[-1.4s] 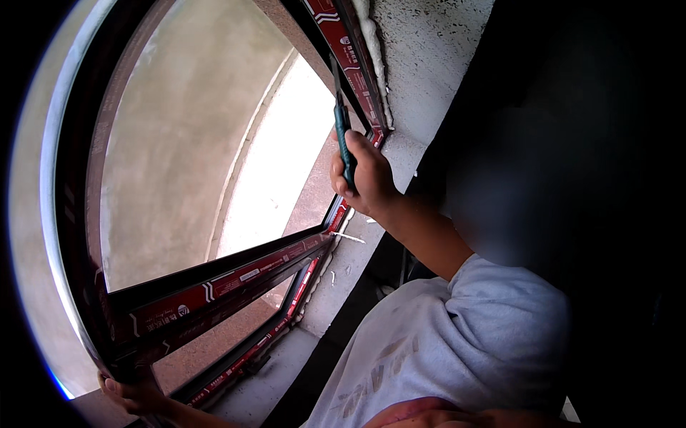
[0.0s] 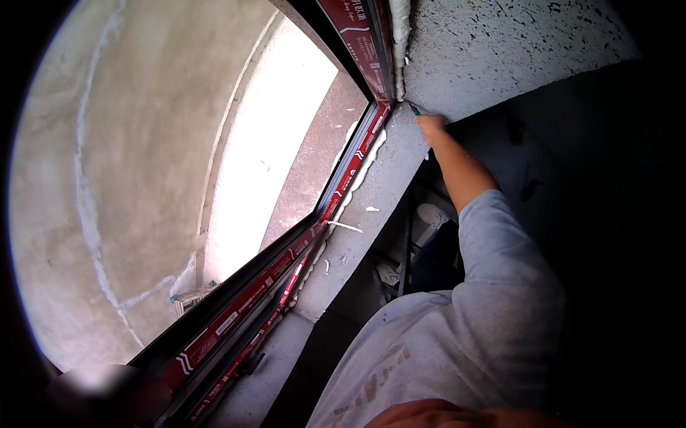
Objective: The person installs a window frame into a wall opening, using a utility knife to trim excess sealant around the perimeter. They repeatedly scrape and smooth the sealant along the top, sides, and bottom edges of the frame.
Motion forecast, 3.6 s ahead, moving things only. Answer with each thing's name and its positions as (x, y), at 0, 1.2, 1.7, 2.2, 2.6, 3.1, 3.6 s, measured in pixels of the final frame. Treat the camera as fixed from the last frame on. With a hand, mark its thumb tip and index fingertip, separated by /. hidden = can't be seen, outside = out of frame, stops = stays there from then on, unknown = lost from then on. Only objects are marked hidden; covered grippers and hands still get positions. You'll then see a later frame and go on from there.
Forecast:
teal utility knife: (415, 110) (421, 90) (447, 55) (481, 75) outside (599, 136) (489, 202)
long white foam sealant strip: (400, 27) (400, 27) (400, 27) (400, 27) outside (594, 89) (526, 194)
right hand: (416, 117)/(420, 120) (425, 100)/(429, 106) (462, 76)/(465, 88) (441, 75)/(453, 73) outside (586, 125)/(583, 120) (483, 207)/(476, 212)

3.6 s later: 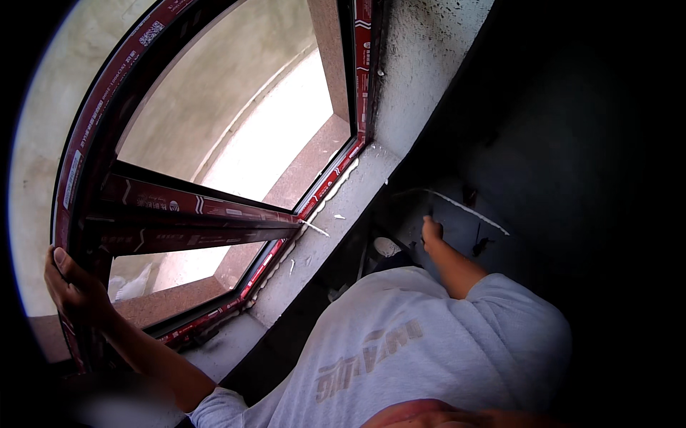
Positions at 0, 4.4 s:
teal utility knife: (431, 213) (397, 123)
right hand: (426, 215)/(421, 223) (404, 141)/(398, 126)

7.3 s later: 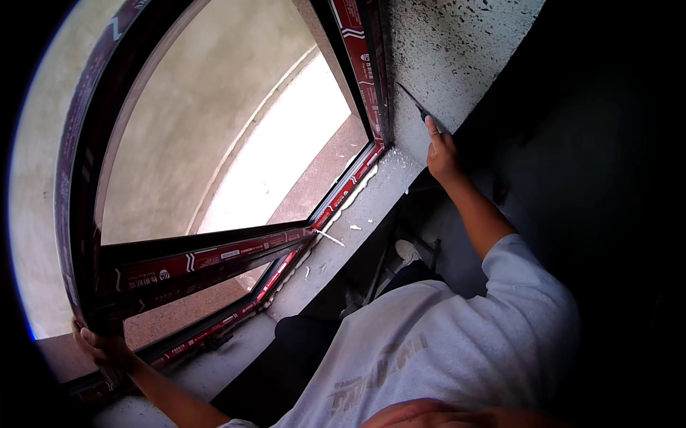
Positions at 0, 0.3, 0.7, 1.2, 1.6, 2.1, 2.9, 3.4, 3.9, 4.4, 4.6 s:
teal utility knife: (423, 112) (422, 116) (429, 59) (465, 96) (461, 21) (434, 96) (436, 45) outside (70, 93) (103, 378) (97, 400)
left hand: (82, 333)/(73, 318) (79, 316)/(73, 306) (74, 303)/(69, 293) (74, 298)/(69, 288) (86, 294)/(75, 293) (86, 286)/(70, 289) (87, 295)/(75, 297) (86, 294)/(74, 297) (94, 292)/(75, 287) (111, 391)/(102, 362) (102, 403)/(93, 377)
right hand: (435, 139)/(427, 118) (434, 139)/(424, 120) (440, 92)/(432, 67) (471, 115)/(469, 87) (474, 38)/(464, 2) (448, 113)/(439, 91) (451, 64)/(444, 38) (466, 13)/(472, 21) (120, 135)/(149, 124) (124, 372)/(95, 377) (136, 384)/(105, 390)

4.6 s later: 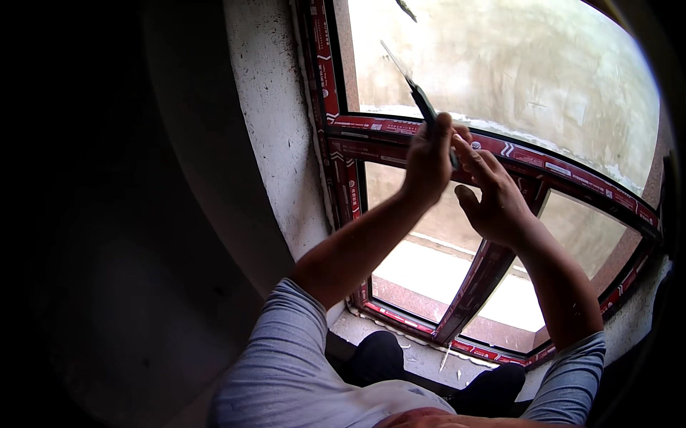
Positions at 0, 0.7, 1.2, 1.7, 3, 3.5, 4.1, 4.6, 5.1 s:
teal utility knife: (423, 105) outside outside hidden (347, 238) (348, 258) (279, 82) (277, 57) (277, 36)
left hand: (441, 118)/(461, 128) outside outside (312, 27)/(299, 21) (351, 245)/(341, 234) (351, 266)/(342, 257) (283, 96)/(274, 83) outside outside
right hand: (466, 190)/(460, 139) (547, 148)/(557, 162) stops

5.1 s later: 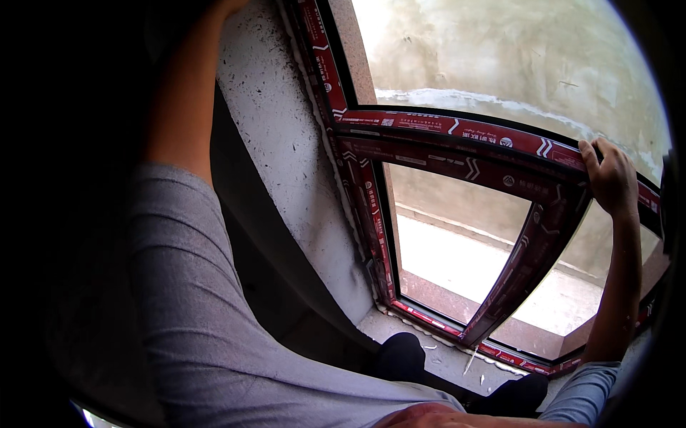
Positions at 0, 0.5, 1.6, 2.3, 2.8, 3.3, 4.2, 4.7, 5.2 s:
teal utility knife: (262, 34) (261, 16) (301, 127) (315, 158) (319, 164) (335, 205) (349, 249) (354, 331) (343, 259)
left hand: outside (259, 23)/(257, 10) (298, 147)/(293, 126) (315, 184)/(308, 163) (323, 187)/(313, 165) (338, 230)/(332, 208) (349, 272)/(347, 251) (350, 342)/(349, 332) (349, 264)/(343, 265)
right hand: (588, 141)/(597, 157) (586, 138)/(596, 155) (584, 135)/(591, 147) (585, 135)/(589, 147) (584, 135)/(591, 150) (586, 133)/(589, 146) stops

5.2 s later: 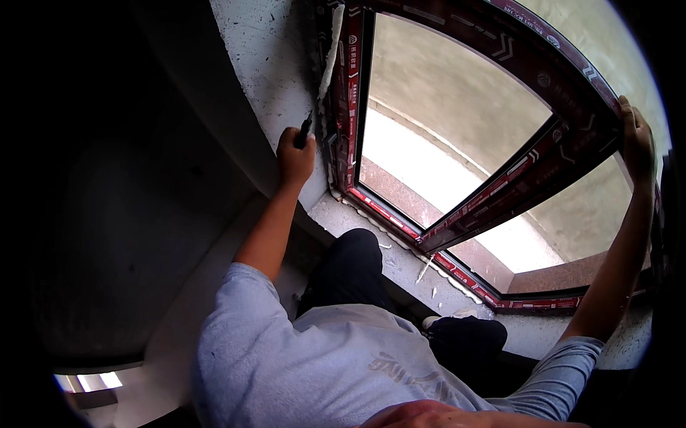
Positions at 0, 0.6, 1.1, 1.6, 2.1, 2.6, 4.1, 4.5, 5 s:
teal utility knife: (304, 131) (290, 122) (298, 100) (307, 135) (304, 95) (296, 114) (308, 132) (304, 179) (309, 175)
short white foam sealant strip: (330, 59) (279, 84) (307, 253) hidden hidden hidden hidden hidden hidden
left hand: (311, 137)/(303, 138) (297, 120)/(286, 124) (301, 112)/(295, 105) (304, 148)/(304, 131) (304, 117)/(301, 96) (295, 136)/(293, 115) (312, 151)/(307, 131) (302, 196)/(301, 178) (302, 187)/(305, 176)

